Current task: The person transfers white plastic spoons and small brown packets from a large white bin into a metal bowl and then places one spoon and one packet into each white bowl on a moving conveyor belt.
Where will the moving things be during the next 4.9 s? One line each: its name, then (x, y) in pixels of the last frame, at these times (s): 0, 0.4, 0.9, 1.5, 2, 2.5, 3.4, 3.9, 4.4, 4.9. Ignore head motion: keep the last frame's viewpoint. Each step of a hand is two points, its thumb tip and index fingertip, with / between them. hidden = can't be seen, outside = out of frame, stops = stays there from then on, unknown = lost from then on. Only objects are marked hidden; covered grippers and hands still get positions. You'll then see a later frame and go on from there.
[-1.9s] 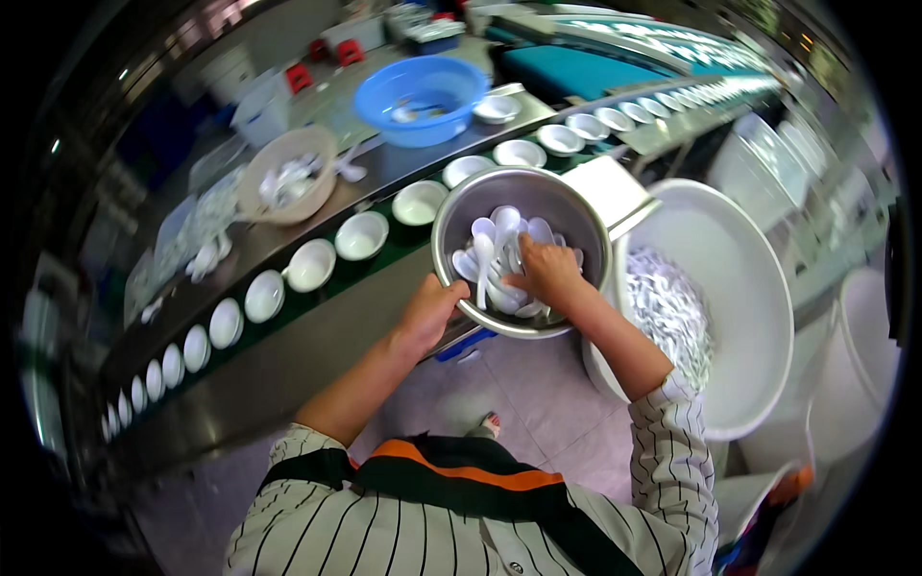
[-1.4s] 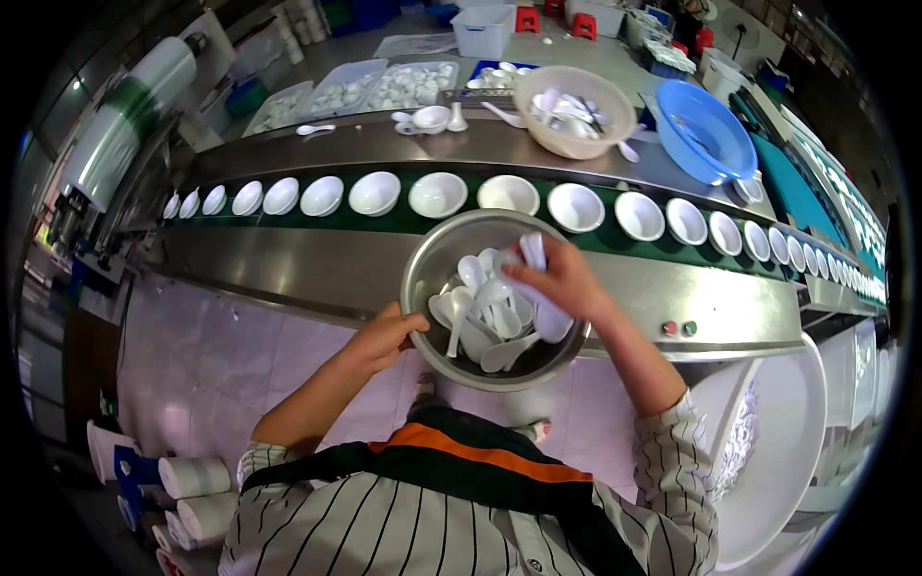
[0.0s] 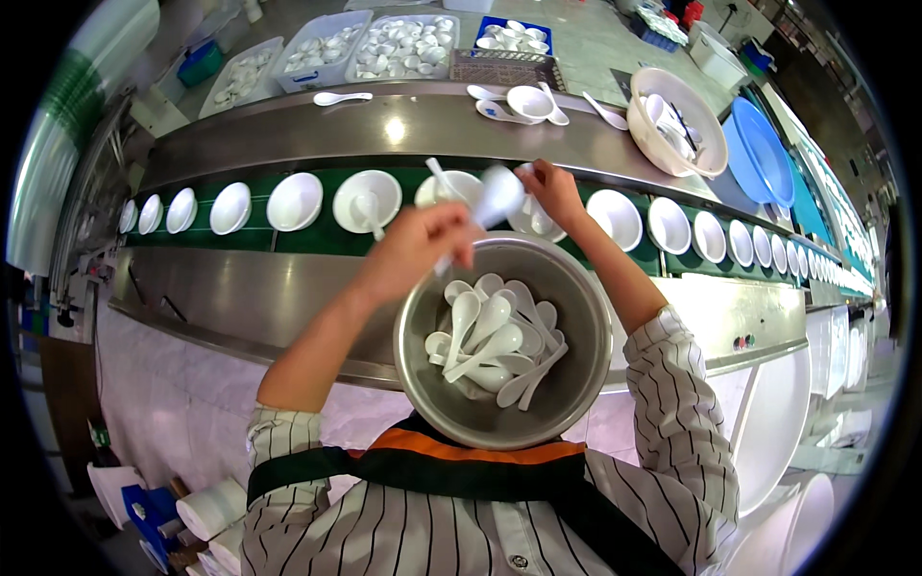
white soup spoon: (533, 206) (466, 194) (286, 178) (286, 178) (286, 178) (286, 178) (286, 178) hidden hidden hidden
white soup spoon: (490, 204) (533, 210) (533, 187) (533, 187) (533, 187) (533, 187) (533, 187) (533, 187) hidden hidden
white soup spoon: hidden hidden (586, 193) (403, 170) (403, 170) (403, 170) (403, 170) (403, 170) (403, 170) hidden
white soup spoon: hidden hidden hidden (520, 339) (548, 210) (553, 185) stops
white soup spoon: hidden hidden hidden hidden hidden (602, 187) (514, 176) stops
white soup spoon: hidden hidden hidden hidden (503, 218) (514, 172) (598, 194) stops
white soup spoon: hidden hidden hidden hidden hidden hidden (622, 244) (606, 199) (606, 199) hidden
white soup spoon: hidden hidden hidden hidden hidden hidden (641, 184) (617, 154) (600, 190) hidden
bunch of white soup spoons: hidden hidden hidden hidden hidden hidden hidden hidden (599, 315) (669, 235)
left hand: (474, 234)/(473, 244) (498, 190)/(505, 194) (506, 233)/(509, 219) (450, 351)/(460, 335) (491, 230)/(486, 221) (512, 164)/(510, 177) (554, 176)/(550, 183) (579, 279)/(588, 261) (554, 340)/(553, 329) (616, 187)/(607, 186)
right hand: (522, 173)/(534, 175) (485, 359)/(460, 328) (571, 185)/(577, 181) (524, 305)/(522, 292) (558, 154)/(528, 165) (595, 191)/(598, 174) (661, 211)/(654, 214) (630, 159)/(627, 155) (596, 330)/(584, 287) (660, 229)/(652, 223)

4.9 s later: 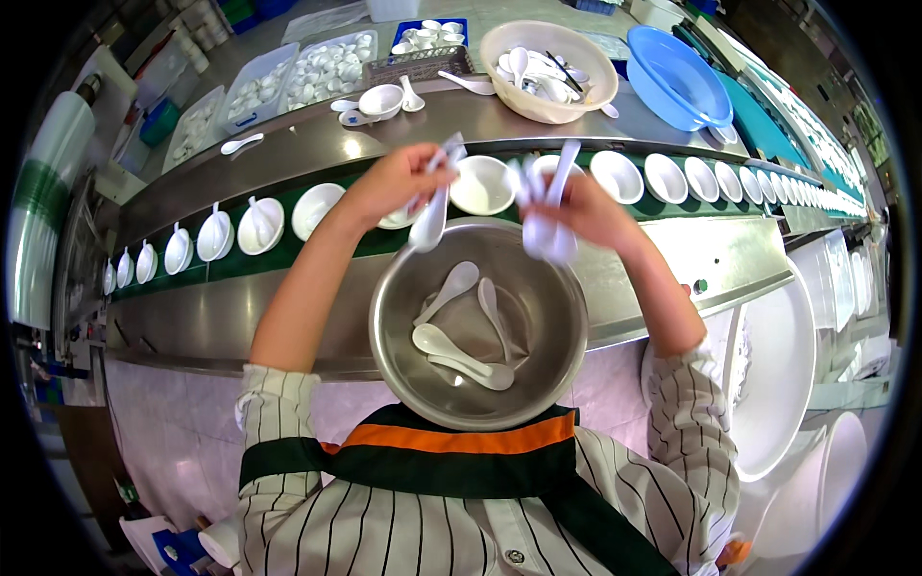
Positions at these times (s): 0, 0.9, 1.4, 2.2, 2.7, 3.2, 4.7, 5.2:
round metal bowl: (478, 324) (478, 324) (478, 324) (478, 324) (478, 324) (478, 324) (720, 337) (714, 344)
white soup spoon: (432, 213) (516, 182) (590, 181) (548, 171) (548, 171) hidden hidden hidden
bunch of white soup spoons: (547, 216) (599, 165) hidden hidden hidden hidden hidden hidden
white soup spoon: hidden hidden hidden (631, 154) (681, 167) (681, 167) hidden hidden
white soup spoon: hidden (567, 365) (567, 365) (567, 365) (607, 283) (573, 178) hidden hidden
left hand: (456, 179)/(450, 181) (524, 163)/(521, 176) (592, 162)/(591, 173) (632, 318)/(631, 296) (668, 277)/(655, 276) (636, 137)/(632, 152) (713, 331)/(717, 311) (705, 337)/(700, 328)
right hand: (530, 211)/(524, 207) (596, 163)/(607, 153) (590, 274)/(578, 266) (607, 169)/(612, 171) (683, 198)/(658, 180) (679, 172)/(680, 161) (743, 366)/(739, 376) (720, 349)/(718, 353)

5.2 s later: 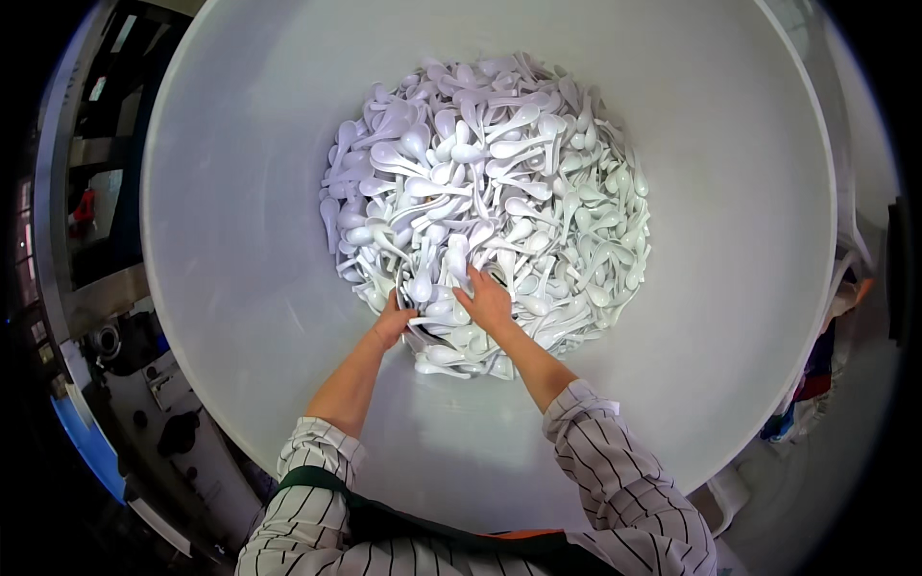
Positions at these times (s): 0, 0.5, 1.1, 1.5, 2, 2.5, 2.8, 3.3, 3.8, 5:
round metal bowl: (444, 288) (560, 279) (302, 459) outside outside outside stops
bunch of white soup spoons: hidden hidden hidden (201, 574) (227, 562) (237, 541) hidden hidden hidden hidden
white soup spoon: hidden hidden hidden hidden hidden hidden hidden (236, 561) outside outside
white soup spoon: hidden hidden hidden hidden hidden hidden outside (262, 573) (248, 570) (248, 570)
left hand: (418, 314)/(408, 287) (488, 328)/(501, 293) (295, 541)/(280, 523) outside outside outside outside (229, 544)/(230, 543) (259, 575)/(262, 571) (256, 575)/(258, 568)
right hand: (454, 294)/(470, 271) (550, 360)/(549, 348) unknown

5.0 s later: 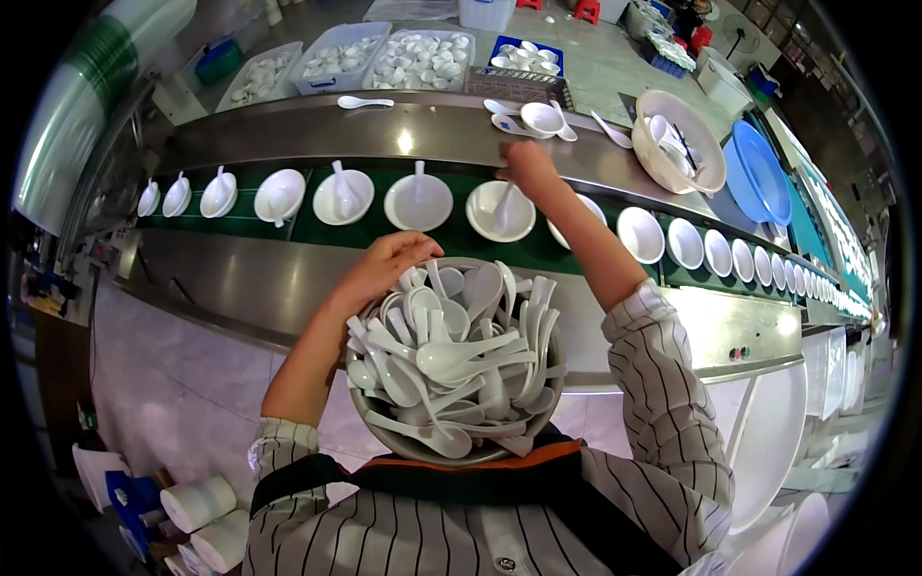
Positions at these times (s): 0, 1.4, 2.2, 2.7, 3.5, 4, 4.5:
white soup spoon: (504, 206) (360, 186) (360, 186) hidden hidden hidden hidden
white soup spoon: hidden (425, 200) (337, 188) hidden hidden hidden hidden
white soup spoon: hidden hidden hidden hidden (488, 236) (493, 181) (460, 174)
left hand: (431, 249)/(438, 254) (429, 165)/(419, 141) (504, 178)/(490, 136) (510, 267)/(515, 254) (489, 210)/(494, 203) (463, 177)/(460, 176) (500, 203)/(497, 205)
right hand: (507, 168)/(512, 156) (534, 230)/(536, 207) (581, 200)/(597, 187) (572, 183)/(576, 166) (537, 342)/(528, 270) (589, 199)/(606, 159) (593, 179)/(607, 175)

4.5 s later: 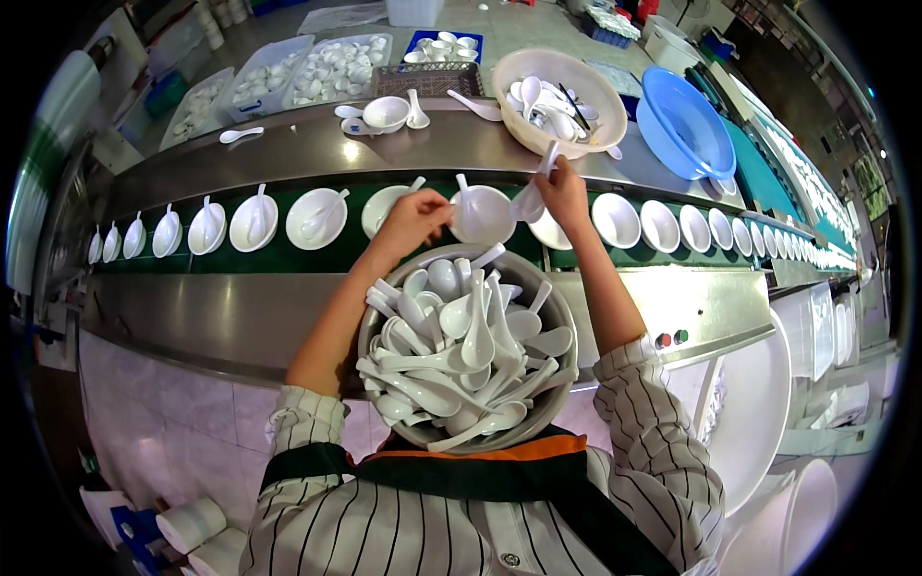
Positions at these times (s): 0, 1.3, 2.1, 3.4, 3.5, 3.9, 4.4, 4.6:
white soup spoon: hidden hidden (464, 282) (472, 175) (467, 183) (480, 192) hidden hidden
white soup spoon: hidden hidden hidden hidden hidden (433, 276) (491, 168) (344, 174)
white soup spoon: hidden hidden hidden hidden hidden hidden (552, 155) (413, 162)
left hand: (449, 216)/(447, 217) (449, 276)/(449, 269) (385, 159)/(365, 147) (438, 354)/(433, 337) (439, 349)/(433, 335) (433, 270)/(430, 262) (465, 184)/(468, 182) (454, 193)/(448, 190)
right hand: (532, 177)/(545, 170) (488, 260)/(482, 246) (472, 252)/(473, 233) (483, 154)/(483, 152) (476, 165)/(476, 162) (485, 165)/(492, 143) (545, 164)/(541, 172) (548, 188)/(555, 176)

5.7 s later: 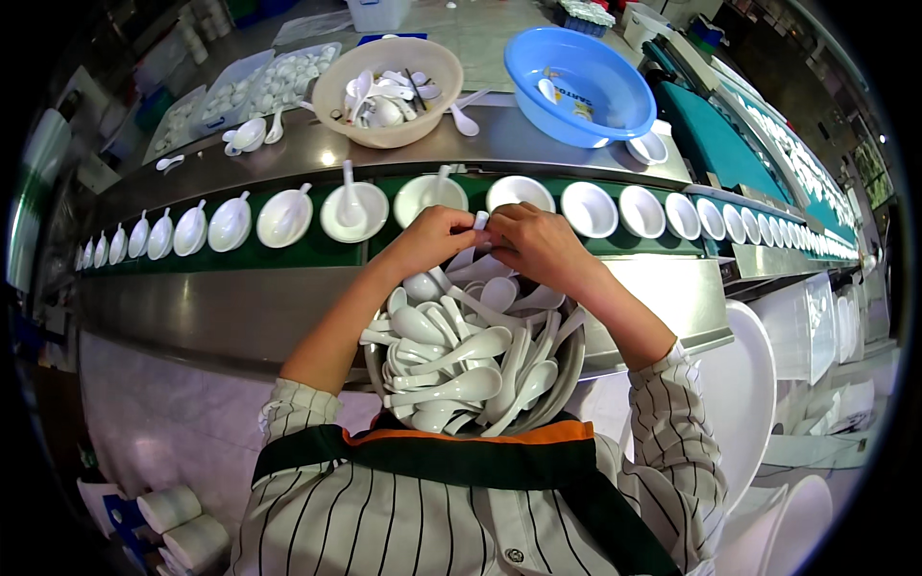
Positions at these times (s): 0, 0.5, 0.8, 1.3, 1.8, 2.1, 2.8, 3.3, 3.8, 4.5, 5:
round metal bowl: (474, 338) (474, 338) (474, 338) (474, 338) (474, 338) (474, 338) (474, 338) (474, 338) (474, 338) (474, 338) (595, 308)
white soup spoon: (468, 245) (453, 181) (441, 188) (441, 188) (441, 188) (441, 188) hidden hidden hidden hidden hidden
white soup spoon: hidden (563, 193) (515, 189) (515, 189) (515, 189) (515, 189) hidden hidden hidden hidden hidden
white soup spoon: hidden hidden hidden (505, 203) (455, 197) (426, 194) (426, 194) hidden hidden hidden hidden
white soup spoon: hidden hidden hidden (580, 178) (530, 188) (530, 188) (530, 188) hidden hidden hidden hidden
white soup spoon: hidden hidden hidden hidden (629, 277) (625, 208) (591, 199) (611, 191) (599, 188) stops
white soup spoon: hidden hidden hidden hidden hidden hidden hidden hidden hidden (629, 186) (650, 181)
left hand: (486, 237)/(480, 240) (452, 156)/(444, 169) (509, 230)/(493, 211) (503, 143)/(504, 147) (506, 183)/(490, 171) (546, 248)/(541, 238) (483, 161)/(465, 139) (558, 268)/(566, 247) (597, 268)/(600, 250) (526, 188)/(514, 191) (598, 249)/(590, 223)
right hand: (503, 251)/(497, 233) (597, 198)/(595, 189) (581, 205)/(566, 201) (603, 185)/(599, 176) (629, 269)/(627, 260) (650, 181)/(650, 180) (608, 164)/(606, 143) (610, 165)/(607, 143) (627, 279)/(621, 258) (638, 160)/(642, 147) (648, 163)/(657, 156)

